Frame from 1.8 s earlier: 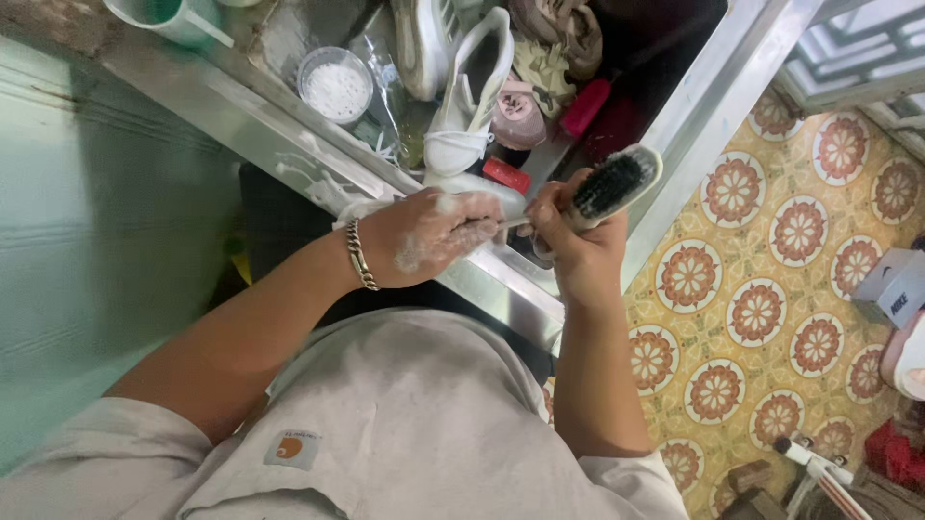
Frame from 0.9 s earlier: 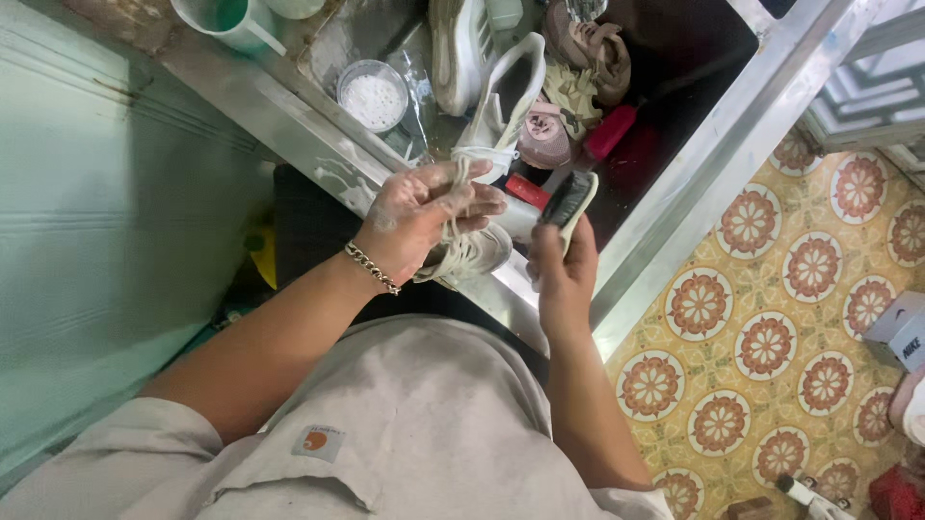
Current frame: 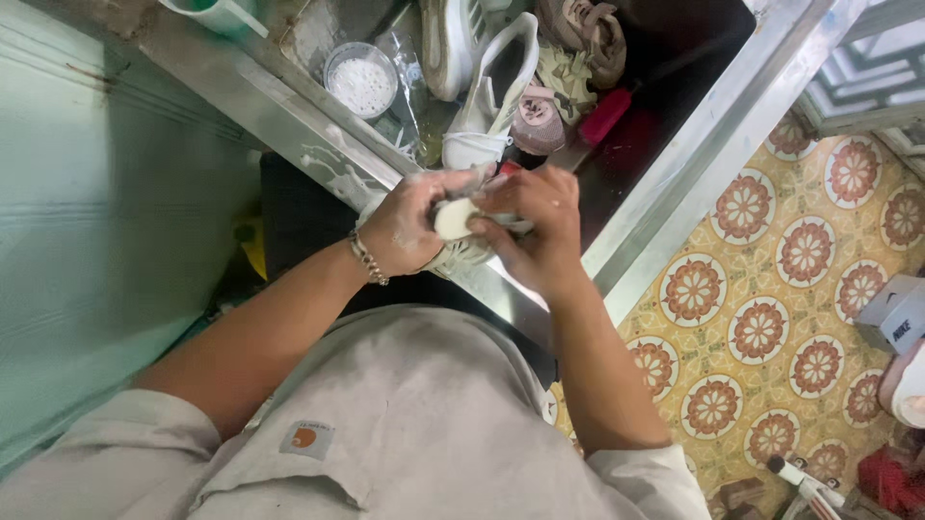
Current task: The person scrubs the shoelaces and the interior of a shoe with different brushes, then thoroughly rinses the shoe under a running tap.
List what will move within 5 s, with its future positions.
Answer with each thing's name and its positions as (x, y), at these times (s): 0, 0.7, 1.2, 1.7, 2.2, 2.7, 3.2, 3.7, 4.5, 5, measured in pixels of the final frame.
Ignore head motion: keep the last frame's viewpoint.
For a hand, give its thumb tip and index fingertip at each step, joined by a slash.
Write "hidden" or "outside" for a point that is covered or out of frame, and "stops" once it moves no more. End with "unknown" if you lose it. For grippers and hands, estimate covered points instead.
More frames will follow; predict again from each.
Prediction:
cream lace-up sneaker: (451, 253) (451, 237) (448, 236) (432, 228) (399, 216) (377, 205) (401, 219) (467, 259) stops
white brush with black bristles and grey handle: (471, 220) (511, 191) (509, 184) (590, 148) stops
red scrub brush with white bristles: (509, 170) (509, 170) (515, 180) (519, 186) (521, 189) (347, 73) (499, 114) (568, 207) (515, 212) (533, 197)
left hand: (489, 224)/(497, 191) (473, 225)/(485, 203) (461, 228)/(478, 199) (462, 229)/(479, 184) (470, 221)/(493, 195) (441, 228)/(469, 194) (467, 214)/(488, 178) (506, 229)/(520, 183) (491, 197)/(515, 195) (471, 235)/(486, 197)
right hand: (463, 225)/(478, 212) (510, 186)/(523, 184) (515, 174)/(516, 184) (514, 178)/(533, 180) (520, 170)/(538, 150) (358, 93)/(349, 83) (523, 136)/(522, 132) (619, 235)/(572, 178) (541, 165)/(537, 190) (553, 165)/(550, 185)

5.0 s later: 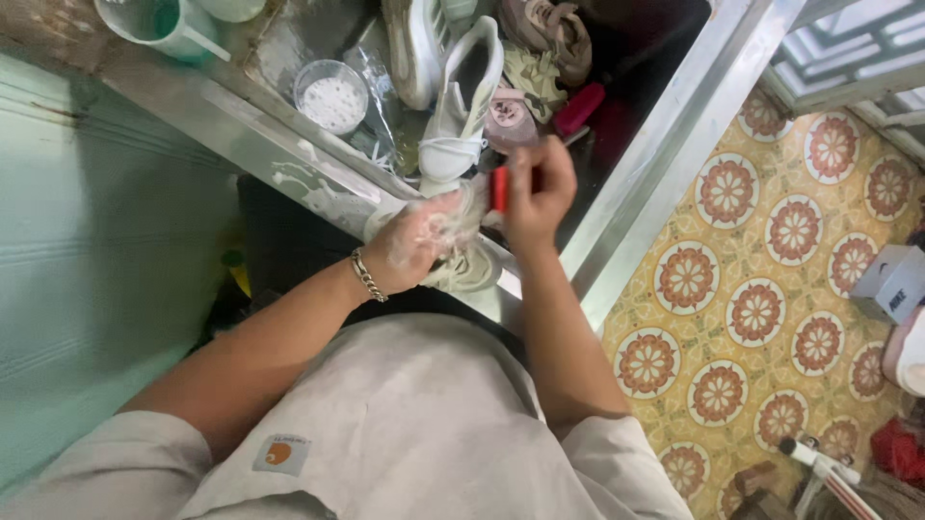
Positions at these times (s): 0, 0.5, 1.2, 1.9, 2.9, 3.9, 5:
red scrub brush with white bristles: (499, 189) (450, 233) (495, 199) (477, 207) (446, 239) (497, 198) (465, 228)
left hand: (448, 236)/(462, 198) (466, 232)/(484, 200) (447, 241)/(459, 197) (465, 243)/(482, 229) (459, 243)/(471, 216) (448, 241)/(460, 204) (453, 230)/(471, 208)
right hand: (520, 159)/(520, 179) (453, 197)/(468, 213) (515, 163)/(518, 186) (496, 171)/(505, 194) (449, 206)/(465, 222) (513, 162)/(518, 192) (479, 194)/(484, 211)

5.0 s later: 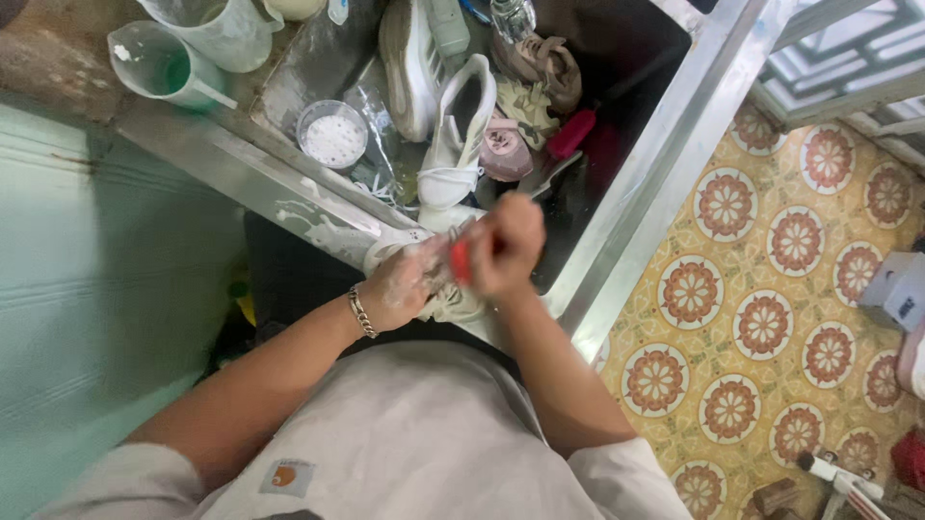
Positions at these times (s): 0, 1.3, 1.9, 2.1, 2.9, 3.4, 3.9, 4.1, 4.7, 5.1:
red scrub brush with white bristles: (461, 259) (466, 237) (465, 247) (490, 227) (564, 240) (506, 266) (558, 263) (566, 263) (603, 237) (607, 235)
left hand: (451, 259)/(468, 237) (446, 271)/(463, 264) (450, 275)/(468, 246) (449, 278)/(468, 240) (461, 249)/(473, 231) (464, 215)/(477, 194) (441, 231)/(450, 217) (486, 259)/(472, 235) (511, 274)/(507, 270) (528, 272)/(525, 266)
right hand: (473, 226)/(479, 242) (484, 201)/(491, 223) (481, 217)/(486, 235) (511, 194)/(513, 217) (520, 247)/(526, 235) (443, 281)/(480, 264) (483, 265)/(526, 256) (493, 259)/(537, 250) (536, 230)/(571, 227) (554, 224)/(575, 218)

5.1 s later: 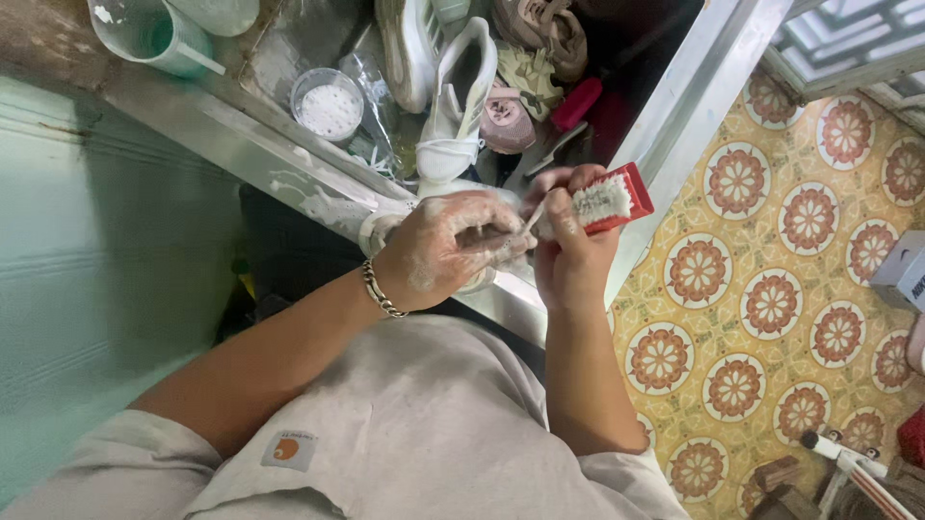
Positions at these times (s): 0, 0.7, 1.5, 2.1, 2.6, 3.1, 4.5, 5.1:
cream lace-up sneaker: (434, 253) (443, 255) (419, 249) (421, 249) (419, 242) (411, 241) stops
red scrub brush with white bristles: (607, 201) (571, 221) (497, 238) (504, 236) (498, 264) (471, 290) (465, 273) (459, 284)
left hand: (523, 239)/(520, 233) (503, 246)/(502, 241) (478, 254)/(480, 248) (476, 256)/(474, 258) (484, 263)/(485, 259) (488, 268)/(480, 260) (474, 268)/(473, 256) (482, 264)/(475, 252)
right hand: (551, 190)/(573, 184) (646, 234)/(563, 193) (514, 197)/(524, 226) (525, 196)/(533, 224) (511, 219)/(520, 245) (472, 240)/(497, 270) (484, 230)/(495, 257) (468, 238)/(485, 264)

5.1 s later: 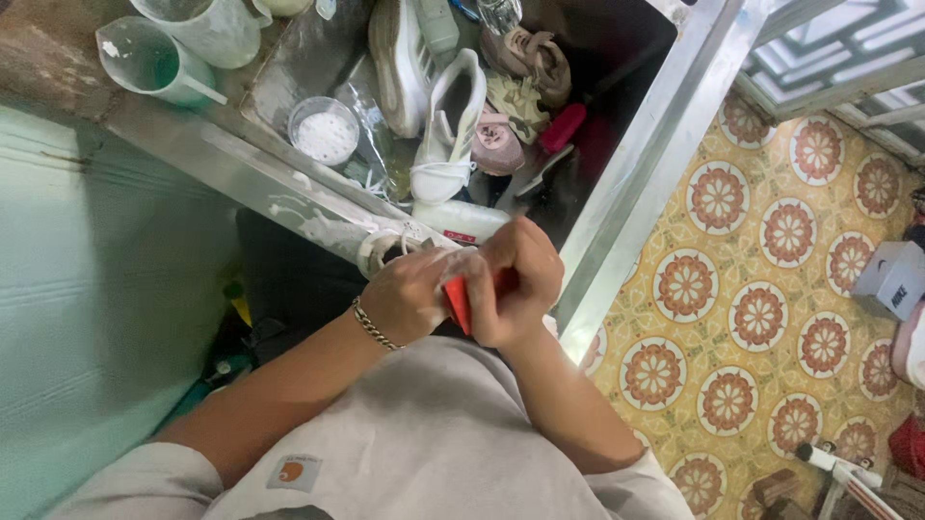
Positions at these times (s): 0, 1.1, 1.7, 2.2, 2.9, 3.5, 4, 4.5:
red scrub brush with white bristles: (460, 300) (460, 283) (453, 296) (462, 264) (485, 255) (496, 246) (472, 295) (464, 298)
left hand: (480, 282)/(473, 270) (474, 271)/(467, 274) (460, 261)/(460, 264) (462, 257)/(456, 273) (479, 277)/(454, 298) (483, 285)/(477, 292) (469, 291)/(466, 270) (475, 284)/(470, 276)
right hand: (468, 256)/(484, 280) (476, 240)/(489, 267) (464, 251)/(481, 275) (482, 225)/(491, 247) (507, 215)/(512, 239) (521, 205)/(527, 230) (493, 245)/(500, 277) (479, 248)/(491, 276)

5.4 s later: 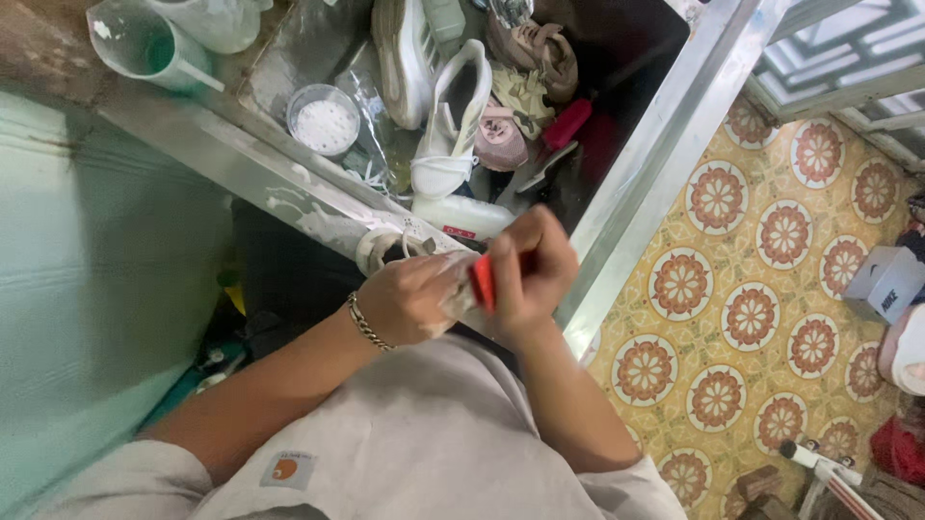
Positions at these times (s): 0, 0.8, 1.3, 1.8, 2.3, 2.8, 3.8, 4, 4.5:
cream lace-up sneaker: (408, 254) (434, 278) (428, 274) (426, 272) (427, 272) (372, 219) (370, 223) (389, 225) (379, 225)
white brush with black bristles and grey handle: (543, 169) (543, 169) (543, 169) (543, 169) (523, 170) (378, 122) outside outside outside
red scrub brush with white bristles: (483, 282) (531, 224) (537, 206) (428, 215) (428, 215) hidden hidden hidden hidden
left hand: (482, 292)/(476, 280) (430, 221)/(438, 215) (392, 221)/(386, 214) (399, 285)/(385, 278) (404, 291)/(392, 281) (357, 230)/(346, 232) (375, 195)/(377, 236) (364, 176)/(409, 201) (342, 171)/(379, 230)
right hand: (503, 233)/(501, 263) (554, 194)/(544, 216) (521, 211)/(540, 193) (477, 192)/(488, 186) (537, 171)/(543, 158) (466, 174)/(464, 167) (277, 31)/(259, 10) (154, 23)/outside (128, 20)/(166, 20)

